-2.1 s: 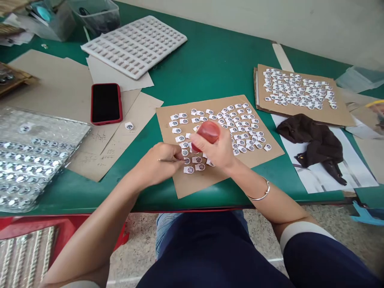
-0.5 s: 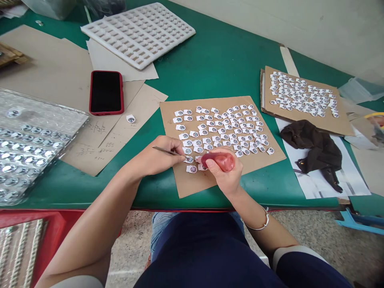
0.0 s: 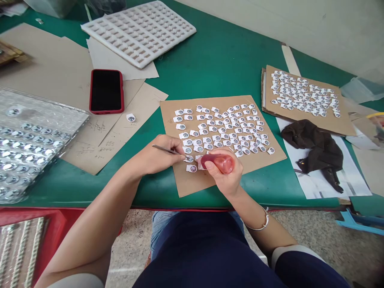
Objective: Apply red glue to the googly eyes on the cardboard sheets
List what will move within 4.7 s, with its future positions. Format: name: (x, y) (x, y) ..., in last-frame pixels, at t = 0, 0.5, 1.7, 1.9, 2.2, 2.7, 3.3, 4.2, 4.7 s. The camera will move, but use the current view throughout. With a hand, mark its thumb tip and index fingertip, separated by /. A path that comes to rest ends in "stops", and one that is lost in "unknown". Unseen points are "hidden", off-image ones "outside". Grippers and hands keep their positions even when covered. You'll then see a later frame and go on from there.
red glue squeeze bottle: (218, 163) (218, 164) (216, 164) (216, 164) (215, 165) (216, 163) (243, 86) (216, 109) (200, 122)
thin metal tweezers: (169, 150) (169, 150) (169, 151) (170, 151) (170, 151) (169, 151) (158, 146) (170, 158) (189, 182)
left hand: (184, 158)/(183, 159) (184, 158)/(183, 160) (184, 158)/(183, 160) (183, 158)/(182, 159) (183, 158)/(182, 159) (183, 158)/(183, 159) (183, 144)/(179, 143) (183, 154)/(185, 155) (187, 164)/(187, 170)
right hand: (206, 163)/(213, 155) (206, 163)/(212, 156) (206, 164)/(211, 156) (206, 164)/(211, 156) (204, 164)/(209, 156) (209, 162)/(213, 155) (241, 66)/(231, 91) (206, 97)/(206, 109) (185, 121)/(192, 124)

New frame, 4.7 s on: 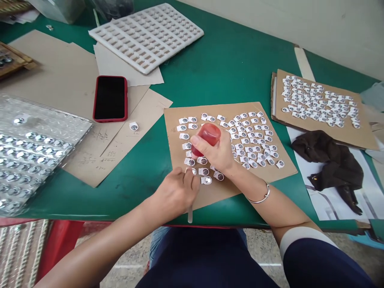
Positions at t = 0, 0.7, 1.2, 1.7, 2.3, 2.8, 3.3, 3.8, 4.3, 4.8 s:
red glue squeeze bottle: (206, 138) (199, 144) (199, 144) (200, 142) (202, 140) (202, 140) (200, 141) (238, 156) (224, 163) (222, 161)
thin metal tweezers: (191, 200) (193, 202) (193, 201) (193, 201) (193, 201) (193, 200) (186, 191) (175, 155) (169, 154) (169, 155)
left hand: (190, 180)/(190, 185) (193, 181)/(192, 186) (193, 181)/(192, 184) (193, 181)/(192, 185) (192, 181)/(192, 184) (193, 180)/(193, 182) (187, 177)/(188, 182) (187, 163)/(186, 164) stops
right hand: (190, 139)/(197, 140) (182, 148)/(193, 144) (182, 146)/(195, 144) (184, 143)/(197, 143) (186, 141)/(198, 141) (187, 141)/(198, 141) (183, 144)/(195, 142) (229, 154)/(235, 140) (214, 164)/(219, 157) (211, 163)/(215, 156)

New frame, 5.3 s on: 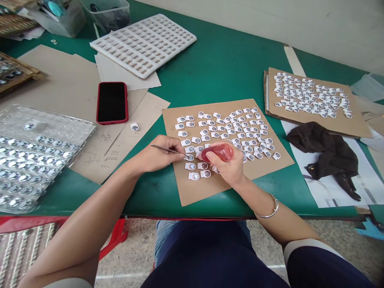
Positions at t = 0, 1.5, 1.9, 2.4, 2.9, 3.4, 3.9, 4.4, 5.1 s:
red glue squeeze bottle: (217, 153) (216, 154) (216, 154) (215, 155) (213, 156) (212, 156) (246, 100) (202, 139) (198, 142)
thin metal tweezers: (168, 150) (168, 150) (168, 149) (168, 149) (168, 150) (168, 150) (153, 138) (153, 136) (150, 133)
left hand: (184, 157)/(183, 158) (184, 157)/(183, 158) (184, 157)/(183, 158) (184, 157)/(182, 158) (184, 156)/(182, 158) (183, 157)/(182, 158) (179, 141)/(175, 141) (175, 139)/(172, 140) (172, 135)/(169, 135)
right hand: (208, 155)/(211, 149) (206, 157)/(210, 151) (206, 156)/(210, 151) (206, 157)/(209, 151) (204, 158)/(207, 153) (203, 156)/(206, 152) (260, 82)/(238, 97) (187, 142)/(196, 137) (184, 145)/(193, 140)

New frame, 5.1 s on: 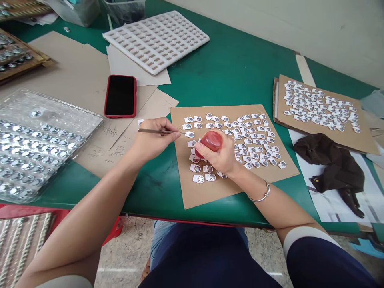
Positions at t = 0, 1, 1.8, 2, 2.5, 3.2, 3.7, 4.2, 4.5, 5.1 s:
red glue squeeze bottle: (209, 144) (236, 118) (235, 111) (236, 111) (240, 110) (236, 112) (212, 128) (208, 130) stops
thin metal tweezers: (160, 131) (178, 153) (175, 150) (176, 149) (176, 154) (181, 158) (196, 181) stops
left hand: (182, 134)/(178, 135) (191, 153)/(193, 154) (191, 149)/(190, 151) (190, 147)/(189, 148) (192, 152)/(190, 154) (194, 154)/(193, 158) (196, 164)/(195, 171) (200, 164)/(197, 168) stops
right hand: (195, 147)/(203, 142) (238, 105)/(230, 112) (230, 100)/(227, 106) (233, 99)/(227, 105) (236, 97)/(234, 108) (232, 99)/(231, 109) (199, 126)/(207, 127) (195, 131)/(204, 129) stops

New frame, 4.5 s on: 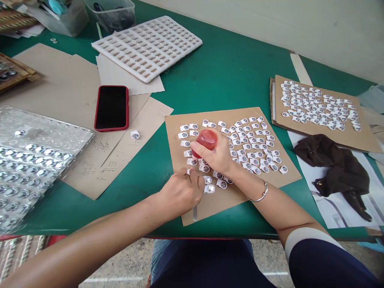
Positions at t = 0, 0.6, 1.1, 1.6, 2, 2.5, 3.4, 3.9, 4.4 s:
red glue squeeze bottle: (205, 142) (205, 142) (206, 141) (207, 140) (208, 140) (208, 141) (219, 165) stops
thin metal tweezers: (196, 199) (196, 200) (196, 199) (195, 199) (186, 190) (174, 165) (177, 145) stops
left hand: (197, 178)/(195, 181) (196, 178)/(195, 182) (197, 178)/(195, 183) (195, 178)/(194, 185) (192, 176)/(191, 182) (189, 165)/(188, 169) (191, 159)/(189, 158) stops
right hand: (190, 144)/(199, 141) (191, 144)/(200, 142) (192, 143)/(201, 140) (194, 142)/(202, 138) (193, 140)/(204, 139) (193, 143)/(203, 139) (207, 168)/(213, 157) (205, 168)/(210, 157) (204, 168)/(210, 158)

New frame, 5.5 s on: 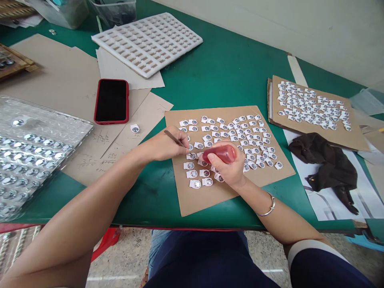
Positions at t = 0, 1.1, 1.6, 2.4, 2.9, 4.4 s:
red glue squeeze bottle: (219, 154) (219, 153) (220, 153) (220, 152) (220, 152) (315, 145)
thin metal tweezers: (176, 140) (176, 141) (175, 141) (176, 141) (176, 141) (160, 99)
left hand: (189, 153)/(187, 153) (188, 153)/(187, 153) (189, 153)/(187, 153) (189, 154)/(188, 153) (190, 154)/(188, 154) (180, 104)/(172, 104)
right hand: (209, 155)/(214, 150) (208, 153)/(212, 149) (208, 153)/(214, 149) (209, 152)/(215, 148) (209, 152)/(214, 148) (333, 137)/(305, 140)

